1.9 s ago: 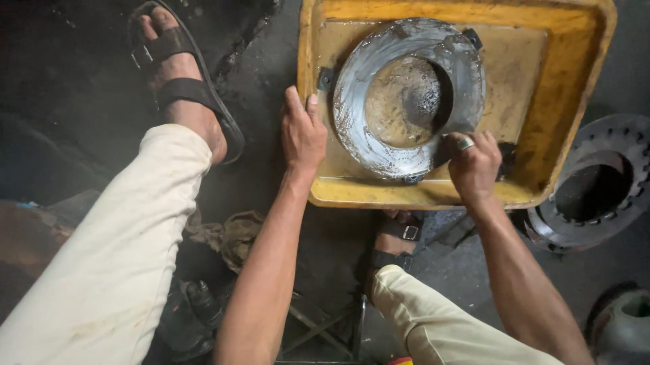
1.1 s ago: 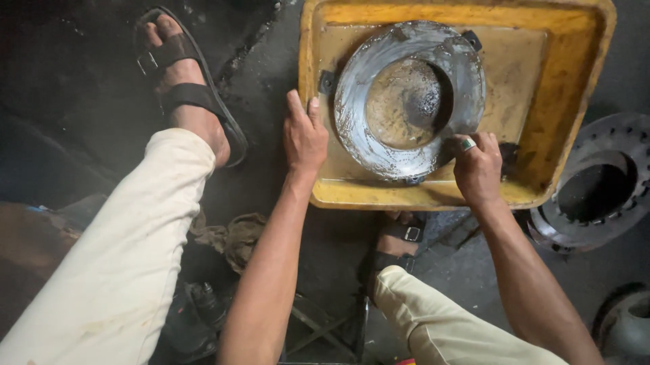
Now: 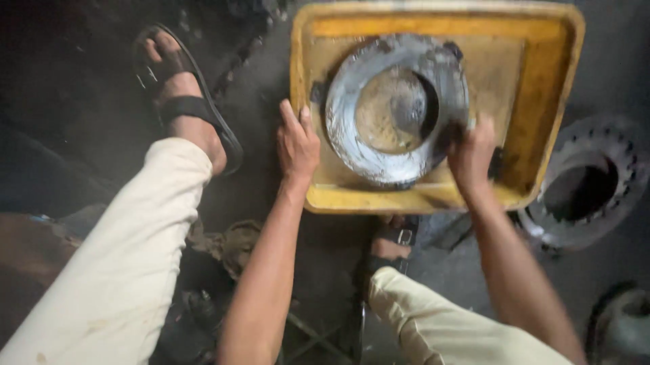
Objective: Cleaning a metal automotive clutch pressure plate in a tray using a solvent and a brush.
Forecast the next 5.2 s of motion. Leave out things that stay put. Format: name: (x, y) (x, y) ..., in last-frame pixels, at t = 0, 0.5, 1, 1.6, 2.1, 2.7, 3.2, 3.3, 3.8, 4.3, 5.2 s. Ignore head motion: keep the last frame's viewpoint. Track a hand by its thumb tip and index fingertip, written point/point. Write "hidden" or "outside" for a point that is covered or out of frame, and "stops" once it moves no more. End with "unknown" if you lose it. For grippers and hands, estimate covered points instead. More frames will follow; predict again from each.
small dark abrasive piece: (453, 136) (441, 154) (457, 153) (437, 156) (431, 156) (447, 126) (453, 123) (437, 149) (437, 157) (435, 155) (438, 160)
right hand: (456, 134)/(455, 126) (448, 148)/(453, 150) (458, 151)/(459, 148) (447, 156)/(439, 149) (447, 162)/(432, 151) (450, 132)/(448, 124) (455, 133)/(458, 125) (450, 154)/(447, 144) (449, 159)/(440, 151) (448, 157)/(441, 150) (446, 163)/(438, 158)

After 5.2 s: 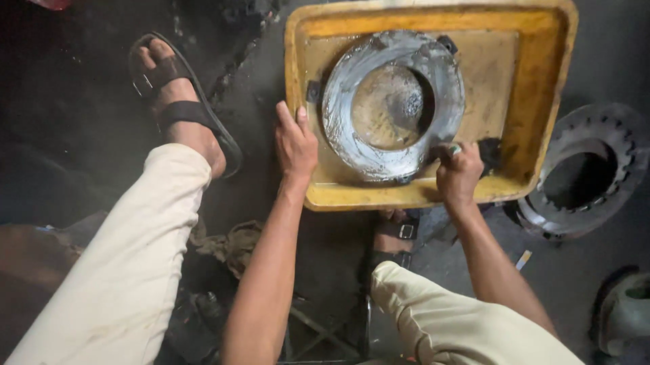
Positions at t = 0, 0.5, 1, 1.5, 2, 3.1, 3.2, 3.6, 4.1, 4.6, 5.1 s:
small dark abrasive piece: (437, 152) (426, 151) (428, 152) (425, 154) (426, 155) (347, 128) (360, 148) (347, 119) (380, 159) stops
right hand: (444, 155)/(437, 150) (436, 155)/(429, 144) (440, 151)/(433, 145) (433, 160)/(426, 151) (421, 165)/(419, 153) (361, 160)/(350, 150) (367, 169)/(355, 158) (352, 147)/(344, 140) (394, 195)/(389, 185) (396, 181)/(376, 169) (392, 189)/(382, 176)

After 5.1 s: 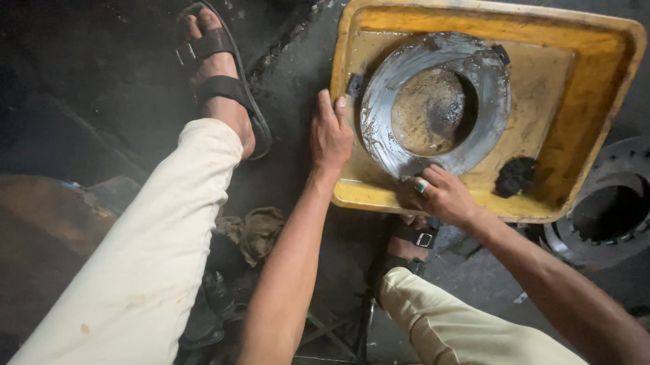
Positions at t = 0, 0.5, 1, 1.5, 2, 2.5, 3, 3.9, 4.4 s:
small dark abrasive piece: (413, 167) (410, 163) (383, 122) (380, 118) (383, 105) (511, 102) stops
black wet rag: (515, 176) (515, 176) (515, 176) (515, 176) (515, 176) (515, 176) (506, 175) (444, 48) (373, 94)
right hand: (418, 197)/(411, 183) (417, 181)/(409, 169) (383, 142)/(375, 136) (381, 140)/(373, 131) (386, 119)/(382, 114) (525, 112)/(527, 105) (516, 176)/(514, 170) (439, 70)/(450, 41) (370, 120)/(364, 93)

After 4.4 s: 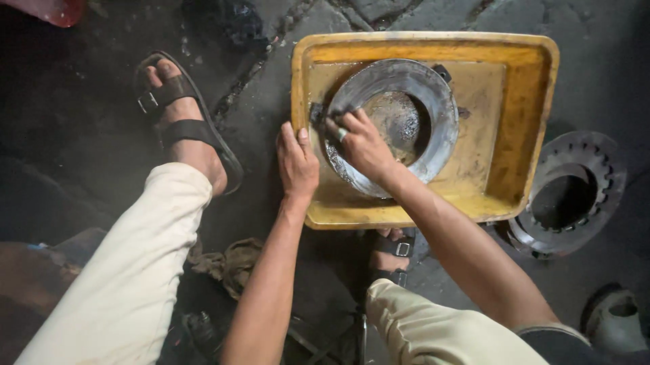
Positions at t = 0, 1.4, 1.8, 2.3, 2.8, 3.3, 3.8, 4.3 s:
black wet rag: (333, 121) (352, 181) (354, 176) (420, 81) (361, 81) (345, 79) (431, 87) (386, 179)
right hand: (335, 143)/(325, 119) (361, 198)/(359, 177) (364, 182)/(358, 167) (430, 85)/(429, 68) (363, 96)/(358, 78) (352, 95)/(346, 74) (436, 103)/(443, 82) (391, 191)/(394, 193)

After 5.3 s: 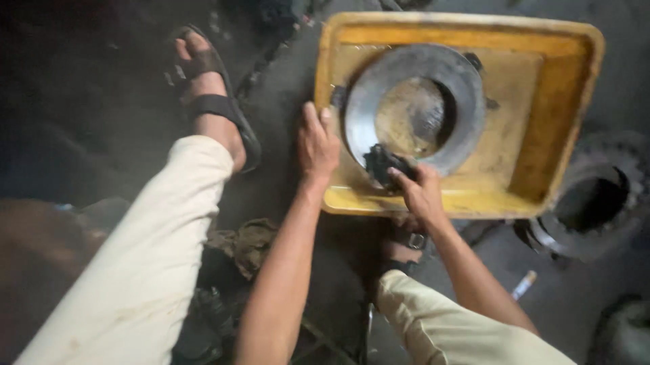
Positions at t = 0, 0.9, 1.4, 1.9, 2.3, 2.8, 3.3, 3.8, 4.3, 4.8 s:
black wet rag: (387, 167) (379, 166) (371, 160) (418, 176) (357, 93) (369, 75) (358, 87) (460, 146) (382, 160) (372, 168)
right hand: (393, 176)/(390, 166) (385, 179)/(377, 169) (386, 161)/(375, 149) (436, 182)/(425, 178) (366, 105)/(364, 93) (375, 78)/(365, 65) (381, 85)/(374, 73) (460, 164)/(460, 154) (391, 185)/(390, 160) (379, 167)/(374, 160)

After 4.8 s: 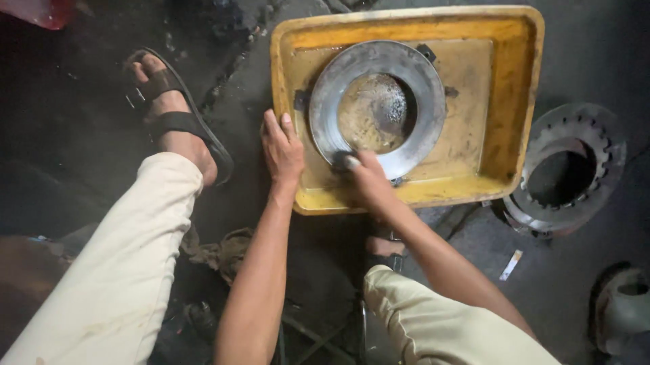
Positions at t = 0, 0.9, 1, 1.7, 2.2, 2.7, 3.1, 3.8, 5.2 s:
round steel clutch pressure plate: (377, 112) (377, 112) (377, 112) (377, 112) (377, 112) (377, 112) (377, 112) (376, 105) (414, 148)
black wet rag: (344, 165) (457, 230) (435, 243) stops
toothed metal spring ring: (565, 167) (565, 167) (565, 167) (565, 166) (564, 134) (563, 87) (562, 31) stops
right hand: (349, 163)/(344, 157) (475, 244)/(477, 236) (484, 251)/(485, 243) (513, 204)/(523, 192) unknown

